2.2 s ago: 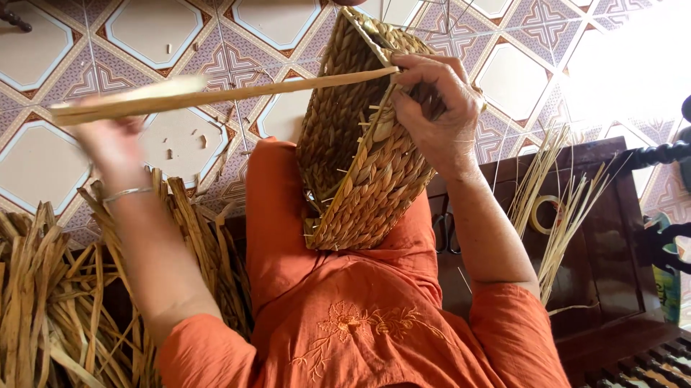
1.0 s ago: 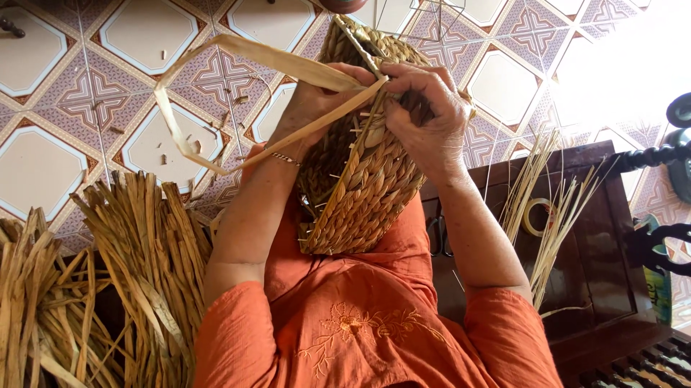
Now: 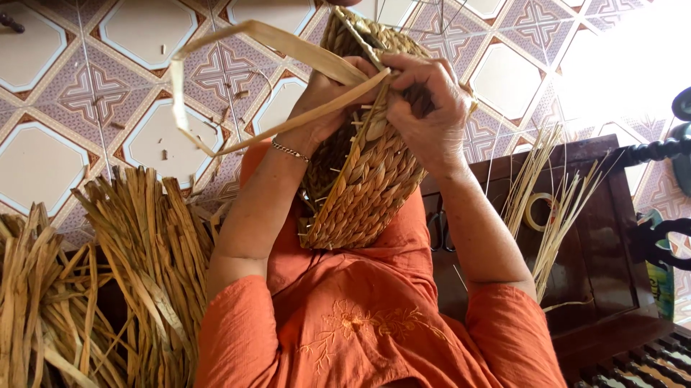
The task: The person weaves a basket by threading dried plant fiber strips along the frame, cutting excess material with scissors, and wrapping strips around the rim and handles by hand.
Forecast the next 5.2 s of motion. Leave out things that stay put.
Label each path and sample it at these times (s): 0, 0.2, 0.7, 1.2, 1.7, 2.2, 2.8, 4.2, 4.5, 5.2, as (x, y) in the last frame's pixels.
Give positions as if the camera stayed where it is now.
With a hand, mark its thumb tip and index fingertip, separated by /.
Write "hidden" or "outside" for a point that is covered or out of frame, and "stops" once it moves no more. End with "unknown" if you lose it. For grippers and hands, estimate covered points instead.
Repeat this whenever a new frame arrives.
long flat dried fiber strip: (177, 75) (180, 84) (186, 56) (147, 70) (165, 121) (128, 84) (173, 108) hidden hidden (429, 199)
left hand: (372, 90)/(373, 82) (356, 84)/(366, 78) (373, 83)/(379, 78) (360, 87)/(372, 80) (369, 99)/(368, 72) (361, 85)/(372, 81) (376, 99)/(378, 77) (382, 99)/(384, 80) (389, 97)/(390, 84) (382, 102)/(378, 79)

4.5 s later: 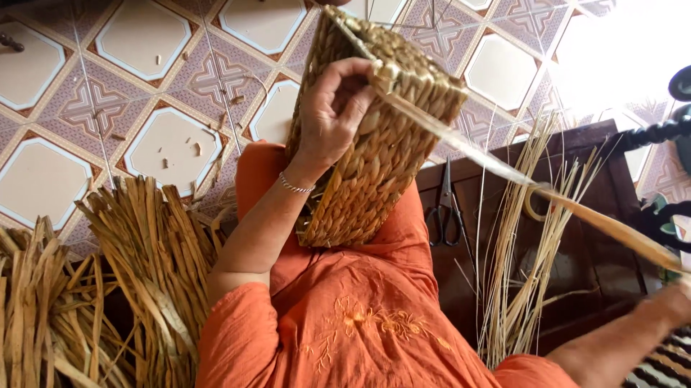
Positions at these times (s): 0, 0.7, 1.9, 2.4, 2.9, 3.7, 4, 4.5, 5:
woven rectangular basket: (367, 127) (367, 136) (360, 130) (362, 136) stops
long flat dried fiber strip: hidden (420, 193) (409, 176) (305, 111) (82, 52) (129, 85) (143, 115) (101, 64) (119, 49)
left hand: (374, 91)/(375, 77) (367, 96)/(362, 73) (375, 81)/(370, 72) (285, 45)/(304, 53) (66, 37)/(82, 31) (15, 79)/(23, 74) (41, 92)/(68, 86) (312, 68)/(319, 75) (357, 100)/(361, 84)

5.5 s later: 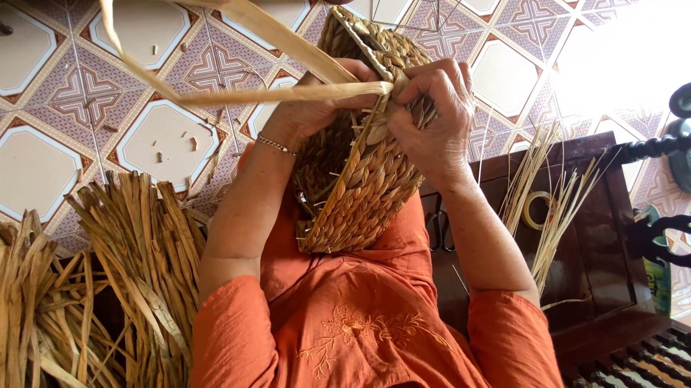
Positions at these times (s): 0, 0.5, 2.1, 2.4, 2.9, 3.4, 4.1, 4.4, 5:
long flat dried fiber strip: (110, 32) (131, 44) (536, 196) (429, 175) (416, 190) (401, 183) (349, 150) (190, 76) (180, 98)
left hand: (374, 97)/(377, 85) (375, 92)/(379, 82) (379, 94)/(379, 76) (395, 99)/(377, 89) (387, 104)/(374, 96) (371, 104)/(362, 100) (340, 78)/(356, 94) (152, 65)/(162, 66) (69, 83)/outside
right hand: (400, 100)/(409, 97) (393, 111)/(400, 99) (682, 272)/outside (567, 175)/(563, 174) (383, 139)/(398, 152) (388, 160)/(400, 183) (379, 91)/(383, 75) (387, 89)/(392, 70) (392, 110)/(388, 72)

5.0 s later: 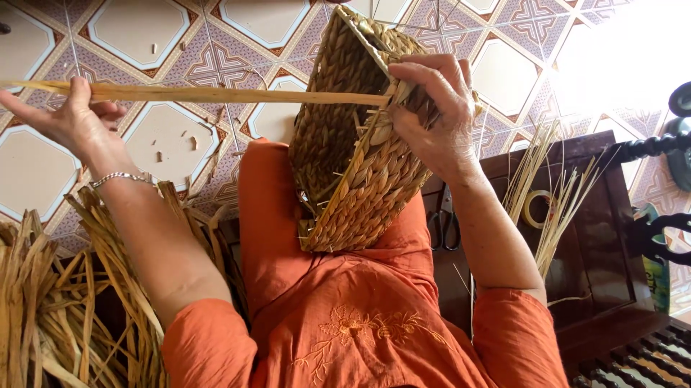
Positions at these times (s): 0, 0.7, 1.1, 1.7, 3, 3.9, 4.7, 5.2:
long flat dried fiber strip: (184, 94) (147, 100) (164, 67) (173, 87) (213, 105) (471, 160) (465, 182) (409, 176)
left hand: (73, 78)/outside (111, 70)/(136, 71) (358, 84)/(360, 79) (370, 97)/(375, 74) (365, 76)/(376, 76) (386, 107)/(396, 93) (398, 100)/(402, 103) (385, 115)/(382, 97)
right hand: (398, 108)/(395, 70) (397, 103)/(397, 64) (402, 102)/(397, 59) (402, 102)/(397, 61) (407, 122)/(412, 115) (588, 244)/(580, 243) (561, 201)/(574, 187) (401, 153)/(405, 169)

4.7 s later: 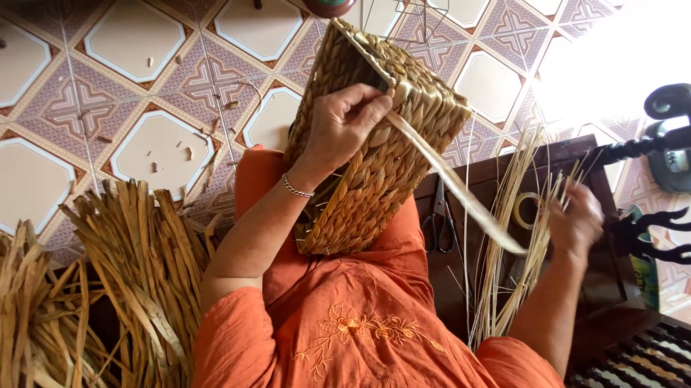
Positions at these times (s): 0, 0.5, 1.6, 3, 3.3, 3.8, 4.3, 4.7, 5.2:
long flat dried fiber strip: (453, 181) (400, 176) (352, 175) (179, 117) (192, 100) (177, 127) (179, 117) (189, 130) (194, 114)
left hand: (387, 104)/(391, 106) (375, 118)/(372, 101) (341, 94)/(353, 89) outside/(15, 109) (169, 82)/(194, 91) (352, 117)/(342, 98) (375, 116)/(366, 103) (364, 113)/(365, 99) (361, 109)/(366, 107)
right hand: (548, 201)/(559, 188) (392, 155)/(396, 170) (367, 105)/(376, 68) (385, 133)/(394, 72) (388, 127)/(393, 70) (385, 123)/(399, 66) (386, 122)/(394, 114) (380, 124)/(391, 121) (391, 130)/(391, 126)

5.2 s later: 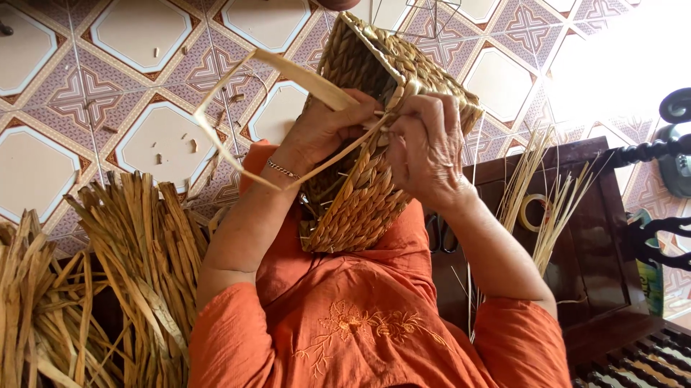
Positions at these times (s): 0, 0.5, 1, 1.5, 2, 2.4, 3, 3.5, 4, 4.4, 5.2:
woven rectangular basket: (377, 133) (376, 134) (375, 134) (377, 131) (375, 126) (376, 135) (368, 133) (368, 120) stops
long flat dried fiber strip: (199, 112) (220, 80) (316, 96) (428, 212) (409, 186) (391, 183) (349, 184) (192, 83) (211, 67) (201, 89) (141, 28)
left hand: (366, 109)/(372, 107) (364, 111)/(370, 110) (372, 132)/(373, 116) (366, 126)/(369, 110) (374, 119)/(375, 118) (368, 112)/(367, 112) (346, 105)/(353, 104) (198, 64)/(220, 64) (100, 52)/(61, 55) (83, 100)/(76, 98) (354, 82)/(335, 60)
right hand: (396, 130)/(397, 126) (380, 156)/(401, 146) (442, 224)/(446, 229) (491, 308)/(494, 313) (418, 192)/(421, 167) (382, 170)/(392, 185) (382, 118)/(397, 92) (381, 78)/(401, 22) (383, 92)/(414, 18) (380, 92)/(412, 21) (382, 83)/(417, 24)

